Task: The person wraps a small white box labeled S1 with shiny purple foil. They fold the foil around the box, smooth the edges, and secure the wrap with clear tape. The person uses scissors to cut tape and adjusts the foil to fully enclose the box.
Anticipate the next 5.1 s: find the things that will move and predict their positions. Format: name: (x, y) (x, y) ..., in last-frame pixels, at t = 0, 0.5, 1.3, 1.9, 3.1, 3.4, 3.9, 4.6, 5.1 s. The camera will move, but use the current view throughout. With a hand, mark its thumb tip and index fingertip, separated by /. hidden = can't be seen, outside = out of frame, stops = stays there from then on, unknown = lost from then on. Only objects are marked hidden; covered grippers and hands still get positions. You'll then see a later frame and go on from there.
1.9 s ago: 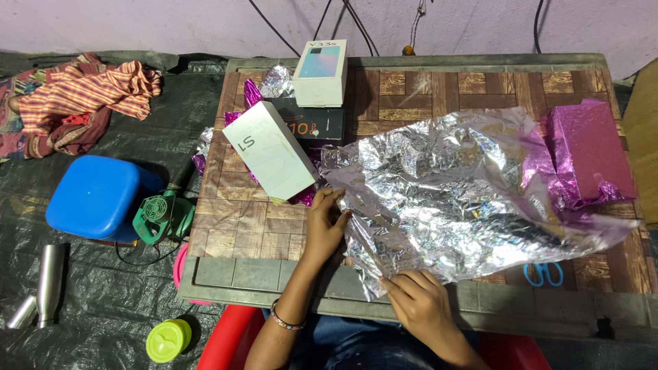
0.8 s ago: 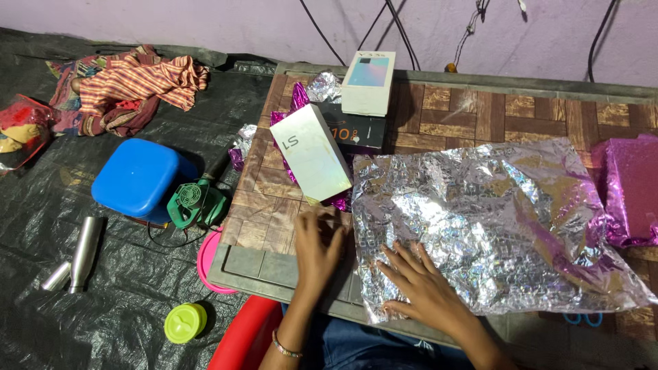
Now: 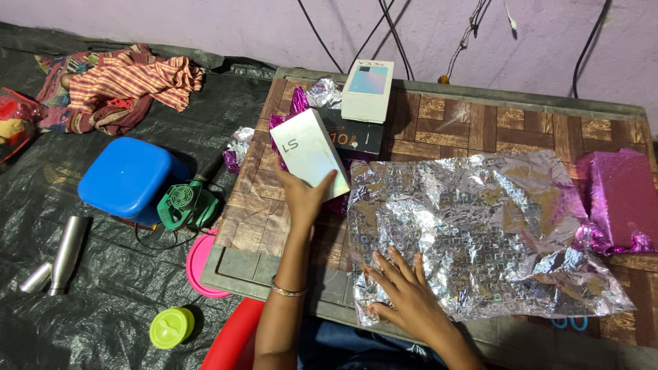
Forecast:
white S1 box: (309, 155) (333, 190) (419, 229) (394, 248) (428, 241) (432, 238) (434, 255) (439, 251) (452, 248)
silver and purple foil sheet: (475, 234) (481, 236) (481, 236) (481, 236) (481, 236) (481, 236) (481, 236) (485, 225) (483, 231)
left hand: (335, 173)/(276, 156) (319, 205)/(323, 198) (395, 244)/(378, 209) (359, 222)/(393, 219) (373, 230)/(384, 221) (378, 246)/(381, 234) (438, 319)/(398, 265) (380, 270)/(368, 233) (356, 275)/(354, 235)
right hand: (369, 309)/(368, 267) (400, 275)/(397, 259) (441, 277)/(449, 232) (399, 302)/(405, 304) (474, 271)/(482, 249) (457, 268)/(492, 247) (443, 291)/(462, 244) (456, 276)/(461, 239) (472, 274)/(479, 226)

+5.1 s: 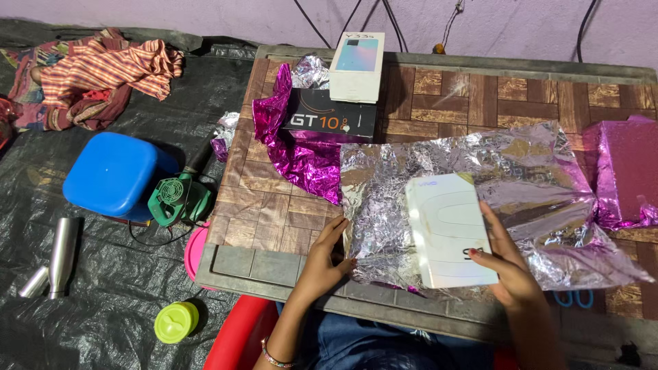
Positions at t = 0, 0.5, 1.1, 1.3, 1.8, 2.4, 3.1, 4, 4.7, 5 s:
white S1 box: (450, 230) (424, 225) (418, 216) stops
silver and purple foil sheet: (483, 211) (467, 200) (463, 195) (458, 189) (458, 191) (462, 194) (459, 191) (464, 191) (467, 189) (468, 183)
left hand: (353, 262)/(348, 222) (353, 263)/(346, 221) (381, 305)/(378, 278) (367, 310)/(373, 304) (340, 243)/(329, 225) (353, 246)/(348, 216) (347, 272)/(345, 237) (377, 269)/(375, 224) (387, 252)/(385, 216) (360, 211)/(361, 197)
right hand: (472, 257)/(479, 205) (441, 249)/(451, 207) (437, 234)/(447, 205) (411, 262)/(434, 210) (405, 272)/(423, 214) (406, 275)/(422, 217) (411, 274)/(426, 218) (409, 309)/(437, 254) (404, 299)/(416, 289) (414, 300)/(422, 290)

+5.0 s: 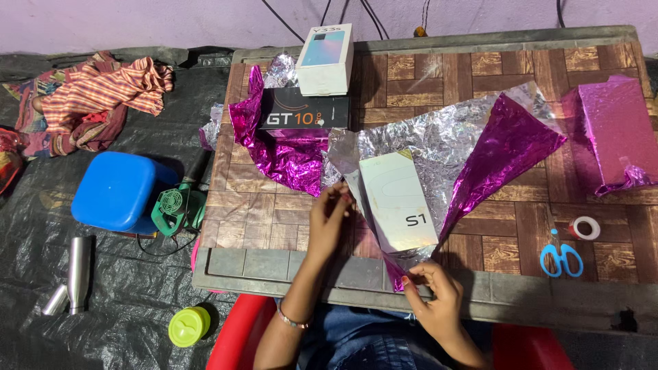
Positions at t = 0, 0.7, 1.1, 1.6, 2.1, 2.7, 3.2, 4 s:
white S1 box: (398, 201) (431, 200) (432, 191) (433, 185) (433, 188) (429, 194) (429, 201) (430, 187)
silver and purple foil sheet: (447, 159) (428, 140) (420, 132) (420, 127) stops
left hand: (346, 199)/(346, 186) (339, 193)/(342, 178) (347, 233)/(348, 227) (359, 226)/(359, 219) (385, 230)/(389, 207) (392, 224)/(399, 208) (385, 228)/(393, 209) (358, 201)/(358, 190)
right hand: (406, 280)/(413, 269) (496, 256)/(499, 247) (523, 228)/(529, 225) (513, 237)/(516, 229) (461, 188)/(457, 169) (419, 183)/(415, 170) (451, 189)/(450, 160) (512, 226)/(510, 213)

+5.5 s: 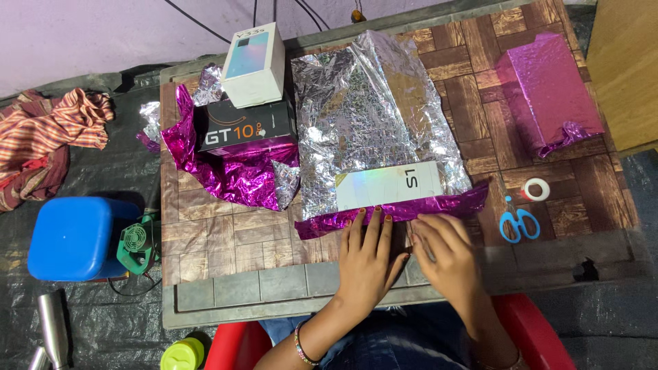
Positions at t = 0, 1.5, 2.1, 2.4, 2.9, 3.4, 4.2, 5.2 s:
silver and purple foil sheet: (372, 123) (371, 137) stops
small tape roll: (535, 189) (535, 189) (543, 191) (536, 215) (383, 277) (387, 276) (380, 267) (387, 260)
left hand: (406, 254)/(387, 216) (402, 251)/(384, 216) (498, 325)/(504, 292) (446, 295)/(443, 267) (381, 273)/(391, 261) (380, 268)/(382, 270) (373, 267)/(378, 259) (378, 260)/(380, 258)
right hand: (416, 237)/(417, 221) (545, 207)/(555, 190) (534, 205)/(543, 188) (536, 234)/(542, 231) (395, 286)/(391, 273) (399, 276)/(389, 264) (395, 277)/(384, 267) (396, 265)/(390, 255)

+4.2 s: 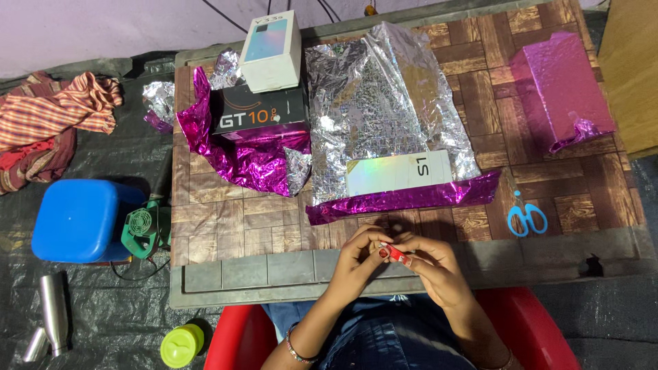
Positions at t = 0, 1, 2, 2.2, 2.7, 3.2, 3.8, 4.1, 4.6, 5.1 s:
left hand: (386, 251)/(391, 243) (391, 244)/(393, 243) (391, 254)/(395, 247) (391, 254)/(394, 246) (389, 252)/(391, 243) (383, 254)/(386, 244) (397, 261)/(395, 248) (398, 262)/(397, 248) (399, 260)/(396, 247) (402, 266)/(401, 252)
right hand: (406, 262)/(396, 252) (407, 251)/(402, 241) (420, 253)/(413, 247) (419, 253)/(411, 248) (419, 249)/(415, 237) (408, 253)/(408, 240) (413, 251)/(416, 242) (412, 250)/(418, 245) (415, 256)/(417, 242) (414, 255)/(421, 249)

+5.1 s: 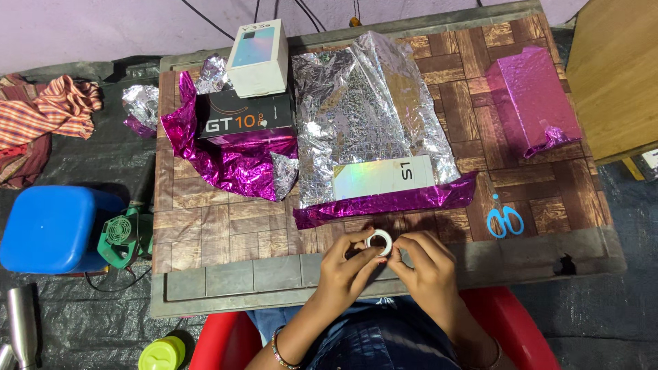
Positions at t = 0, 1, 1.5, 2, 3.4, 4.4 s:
left hand: (381, 261)/(380, 248) (380, 267)/(378, 254) (385, 273)/(383, 258) (377, 266)/(375, 252) (378, 267)/(380, 254) (367, 257)/(370, 243)
right hand: (393, 251)/(399, 244) (394, 256)/(399, 248) (394, 258)/(404, 254) (412, 256)/(410, 245) (395, 264)/(387, 242) (398, 261)/(394, 239)

